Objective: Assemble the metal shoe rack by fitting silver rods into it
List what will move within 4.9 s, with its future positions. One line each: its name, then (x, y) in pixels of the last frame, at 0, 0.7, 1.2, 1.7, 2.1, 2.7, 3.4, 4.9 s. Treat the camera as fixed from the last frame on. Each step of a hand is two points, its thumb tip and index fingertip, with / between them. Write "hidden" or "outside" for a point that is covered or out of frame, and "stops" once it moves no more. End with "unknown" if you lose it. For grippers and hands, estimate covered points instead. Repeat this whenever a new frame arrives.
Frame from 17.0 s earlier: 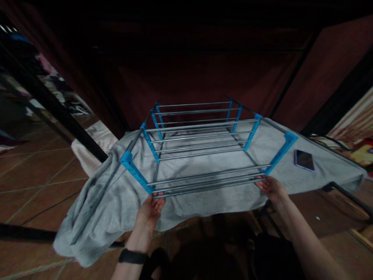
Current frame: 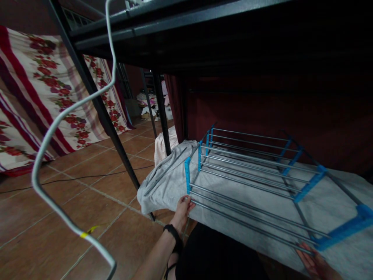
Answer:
silver metal rod: (239, 222) hidden hidden (238, 221) (242, 221) (242, 220) (243, 220) (240, 215)
left hand: (191, 197)/(189, 197) (204, 210)/(205, 203) (214, 229)/(215, 214) (198, 206)/(196, 202) (194, 197)/(194, 197) (197, 197)/(192, 195) (193, 195)/(192, 195) (193, 197)/(194, 195)

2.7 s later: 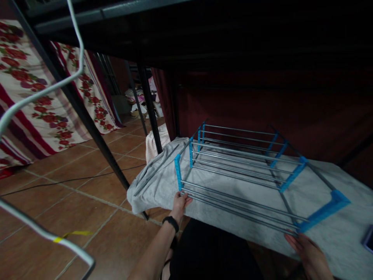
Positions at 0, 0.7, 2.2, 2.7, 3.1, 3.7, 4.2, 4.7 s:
right hand: (295, 237)/(300, 238) (296, 239)/(298, 237) (297, 231)/(299, 231) (298, 234)/(301, 232) (301, 235)/(300, 232) (299, 237)/(303, 241) (270, 239)/(263, 228) (275, 236)/(267, 226)

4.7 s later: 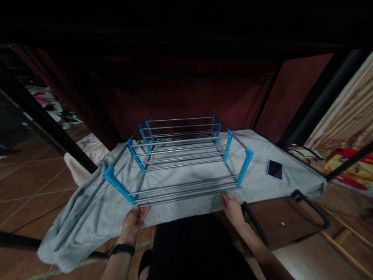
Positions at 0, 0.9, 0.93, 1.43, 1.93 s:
right hand: (224, 200)/(219, 195) (234, 212)/(233, 213) (235, 212)/(233, 212) (253, 194)/(248, 191) (251, 189)/(250, 190)

